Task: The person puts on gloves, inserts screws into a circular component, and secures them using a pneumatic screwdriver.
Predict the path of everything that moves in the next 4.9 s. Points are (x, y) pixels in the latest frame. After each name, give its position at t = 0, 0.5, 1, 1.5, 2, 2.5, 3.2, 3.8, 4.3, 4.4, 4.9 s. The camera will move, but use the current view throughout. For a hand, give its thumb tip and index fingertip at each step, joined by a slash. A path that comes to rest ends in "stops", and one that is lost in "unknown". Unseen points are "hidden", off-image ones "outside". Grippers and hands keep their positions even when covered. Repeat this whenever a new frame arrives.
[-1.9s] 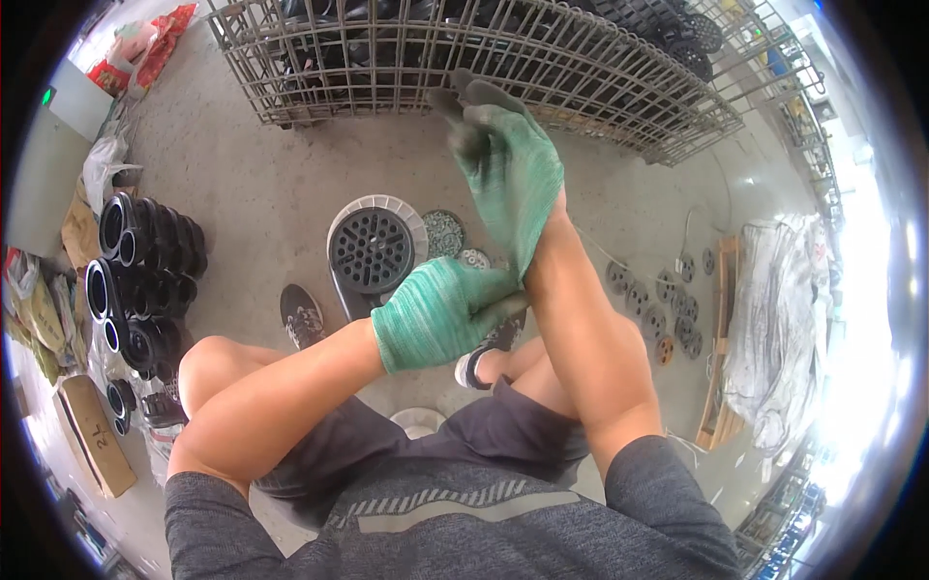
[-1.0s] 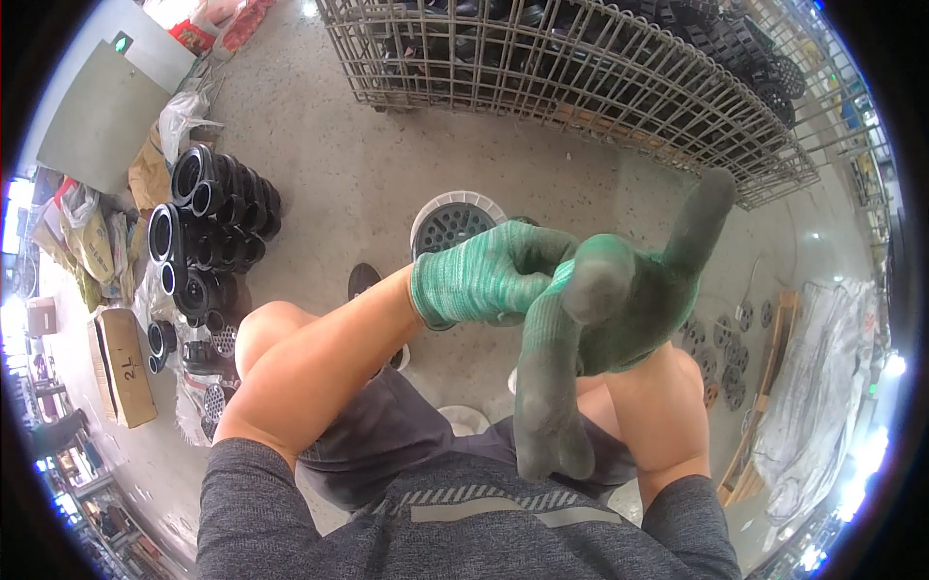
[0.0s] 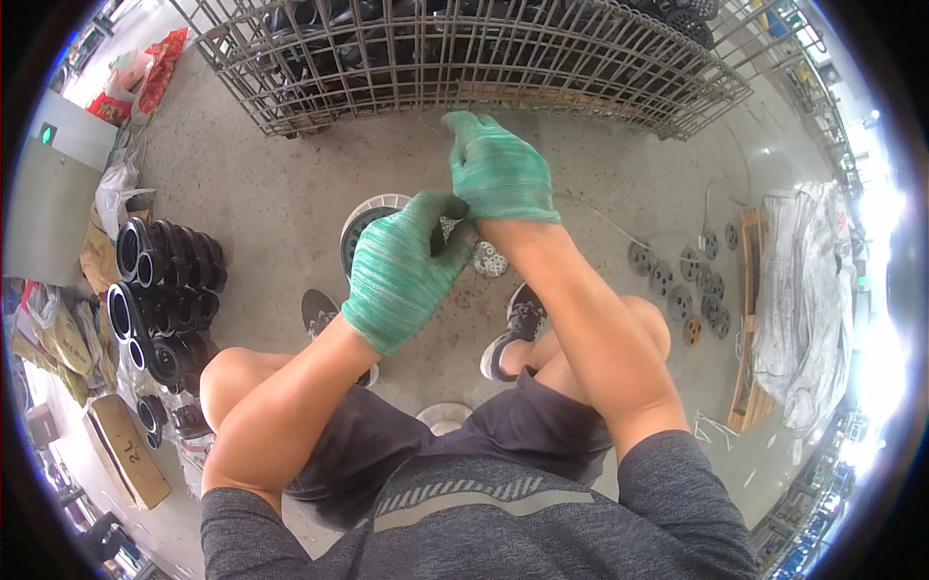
small silver screw with washer: hidden hidden (401, 239) (405, 228) (416, 228) (434, 219) (425, 230) (419, 225) (431, 219) (429, 217) (409, 208)
left hand: (462, 229)/(458, 212) (493, 280)/(503, 266) (366, 192)/(418, 198) (376, 195)/(425, 194) (412, 228)/(426, 201) (417, 219)/(427, 199) (414, 234)/(429, 206) (405, 226)/(420, 202) (417, 224)/(431, 209) (419, 226)/(431, 210) (404, 209)/(409, 217)
right hand: (463, 145)/(458, 127) (417, 167)/(425, 123) (423, 236)/(412, 214) (425, 244)/(431, 221) (437, 239)/(442, 220) (446, 222)/(454, 212) (438, 239)/(446, 225) (429, 235)/(438, 219) (430, 219)/(442, 218) (428, 211)/(438, 215) (520, 101)/(538, 117)

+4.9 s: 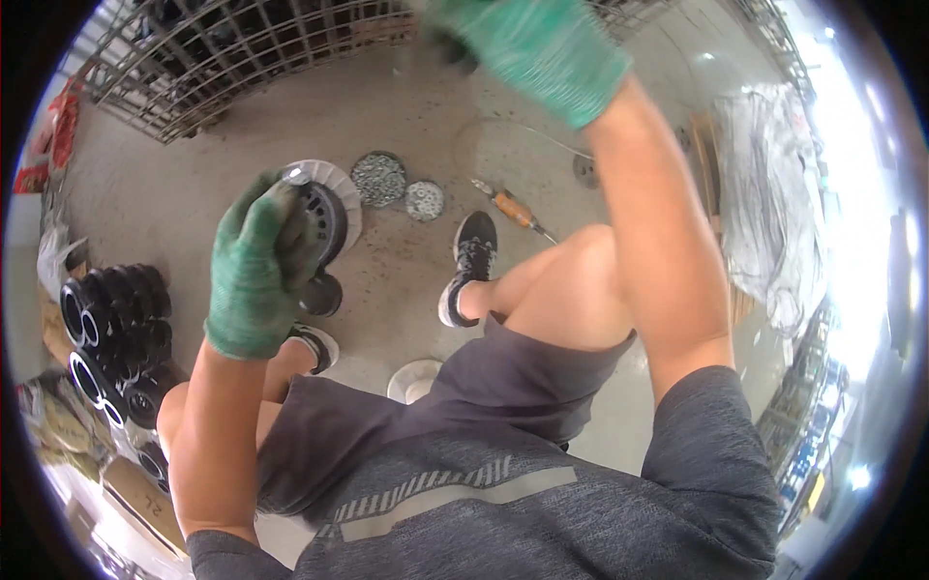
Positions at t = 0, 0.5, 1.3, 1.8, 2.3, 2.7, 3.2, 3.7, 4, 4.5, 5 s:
orange pneumatic screwdriver: (511, 207) (514, 212) outside (282, 54) (302, 69) (303, 89) (307, 90) (268, 134) (264, 135) (254, 94) (321, 129)
small silver screw with washer: (296, 177) (303, 195) (261, 181) (251, 207) (261, 193) (295, 184) (313, 181) hidden hidden hidden hidden
left hand: (290, 181)/(300, 188) (301, 194)/(301, 198) (253, 188)/(268, 183) (240, 217)/(256, 213) (256, 201)/(262, 191) (288, 191)/(287, 181) (304, 188)/(297, 183) (310, 204)/(298, 186) (311, 204)/(296, 185) (299, 192)/(294, 183) (256, 200)/(273, 166)
right hand: (400, 14)/(436, 32) (521, 219)/(522, 210) outside outside outside/(358, 2) (306, 58)/(323, 49) (286, 94)/(300, 77) (235, 186)/(228, 155) (239, 189)/(229, 162) (232, 136)/(239, 112) (287, 169)/(294, 148)

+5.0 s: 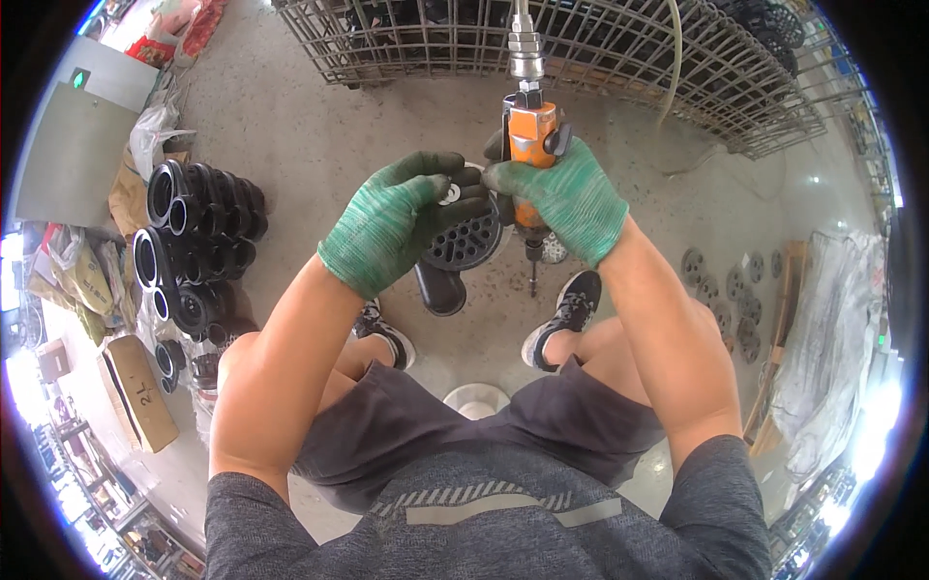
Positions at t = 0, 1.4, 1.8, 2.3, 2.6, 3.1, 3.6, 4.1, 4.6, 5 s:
orange pneumatic screwdriver: (531, 152) (540, 157) (532, 163) (510, 186) (536, 166) (546, 163) stops
small silver screw with washer: (451, 191) (473, 187) (484, 187) (481, 186) (480, 185) (484, 183) (479, 187) (483, 186) (480, 180) (472, 178)
left hand: (440, 185)/(461, 160) (459, 158)/(486, 166) (480, 197)/(490, 168) (482, 208)/(504, 197) (465, 184)/(489, 183) (470, 169)/(495, 193) (470, 176)/(495, 188) (469, 178)/(491, 184) (470, 179)/(489, 177) (463, 179)/(472, 174)
right hand: (489, 173)/(493, 155) (495, 188)/(502, 162) (493, 196)/(494, 156) (490, 214)/(484, 176) (494, 190)/(495, 153) (496, 194)/(499, 155) (493, 195)/(497, 152) (493, 195)/(497, 149) (490, 190)/(495, 159) (504, 166)/(515, 151)

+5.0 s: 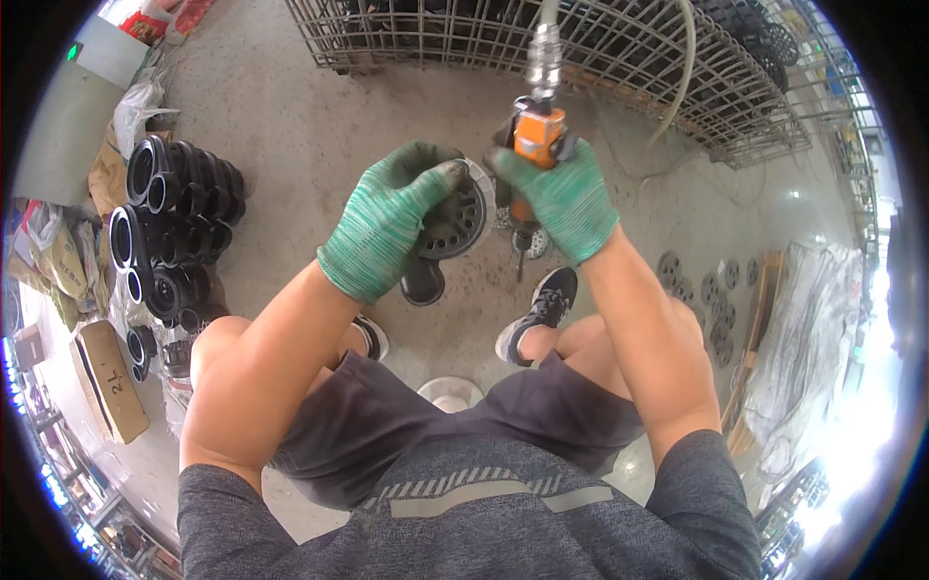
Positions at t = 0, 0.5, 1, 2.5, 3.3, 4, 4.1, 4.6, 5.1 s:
orange pneumatic screwdriver: (534, 149) (649, 125) (643, 125) (601, 131) (558, 158) (513, 191) (500, 205) (489, 211) (618, 125)
small silver screw with washer: (462, 164) (468, 191) (476, 193) (453, 198) (462, 228) hidden hidden hidden hidden
left hand: (454, 164)/(461, 160) (463, 189)/(469, 184) (468, 196)/(480, 190) (451, 204)/(451, 197) (453, 230)/(452, 220) (458, 238)/(452, 236) (462, 236)/(454, 233) (467, 235)/(461, 229) (435, 214)/(457, 199)
right hand: (495, 154)/(506, 141) (675, 82)/(665, 72) (661, 80)/(652, 72) (610, 86)/(602, 86) (527, 145)/(534, 125) (449, 218)/(456, 174) (447, 229)/(448, 191) (439, 233)/(436, 203) (577, 113)/(569, 99)

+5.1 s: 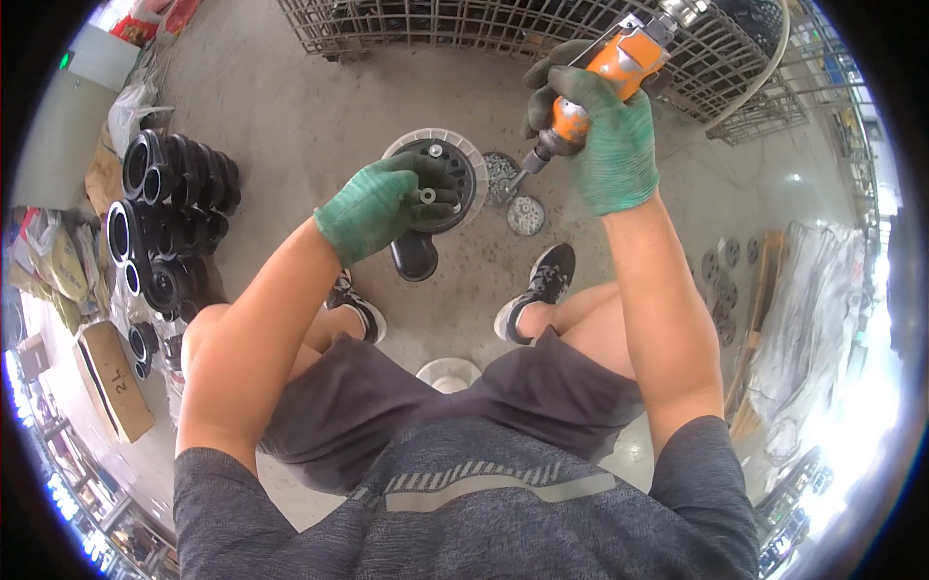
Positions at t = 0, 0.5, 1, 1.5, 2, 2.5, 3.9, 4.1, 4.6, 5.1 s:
orange pneumatic screwdriver: (602, 84) (535, 100) (476, 145) (493, 126) (485, 134) (493, 128) (513, 125) (510, 129) (511, 129) (503, 137)
small silver screw with washer: (427, 196) (441, 167) (446, 165) (451, 163) (446, 171) (442, 171) (456, 150) (453, 151) (455, 147) (457, 157)
left hand: (427, 186)/(449, 173) (431, 162)/(459, 142) (434, 168)/(451, 145) (437, 167)/(467, 131) (435, 166)/(469, 130) (445, 170)/(467, 131) (447, 167)/(455, 135) (451, 169)/(453, 137) (454, 169)/(459, 135) (447, 163)/(446, 146)
right hand: (559, 74)/(552, 62) (492, 121)/(495, 106) (463, 174)/(463, 137) (463, 163)/(461, 130) (458, 171)/(457, 132) (455, 171)/(456, 147) (464, 147)/(471, 139) (468, 144)/(466, 137) (467, 149)/(468, 140) (469, 144)/(460, 148)

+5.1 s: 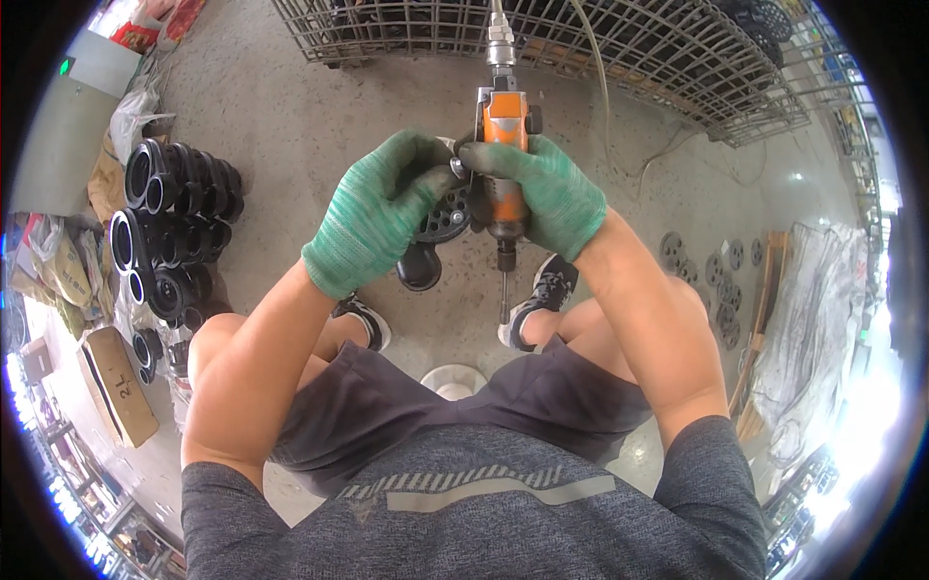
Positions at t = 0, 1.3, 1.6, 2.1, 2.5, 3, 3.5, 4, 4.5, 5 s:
orange pneumatic screwdriver: (504, 148) (541, 92) (504, 118) (468, 127) (394, 151) (432, 139) (489, 128) (525, 139) (522, 138) (456, 140)
small silver screw with washer: (457, 168) (403, 168) (406, 194) (403, 202) (406, 200) (409, 198) (412, 197) (417, 195) (414, 197) (409, 201)
left hand: (448, 175)/(447, 157) (398, 184)/(397, 166) (402, 207)/(399, 187) (398, 213)/(401, 193) (410, 195)/(403, 157) (416, 214)/(405, 176) (415, 218)/(403, 194) (412, 211)/(406, 188) (419, 214)/(406, 189) (420, 218)/(398, 191)
right hand: (470, 156)/(461, 159) (538, 56)/(534, 55) (477, 100)/(486, 89) (429, 134)/(434, 104) (353, 203)/(349, 160) (383, 172)/(381, 135) (459, 129)/(465, 99) (519, 112)/(514, 113) (519, 110)/(514, 116) (415, 148)/(428, 115)

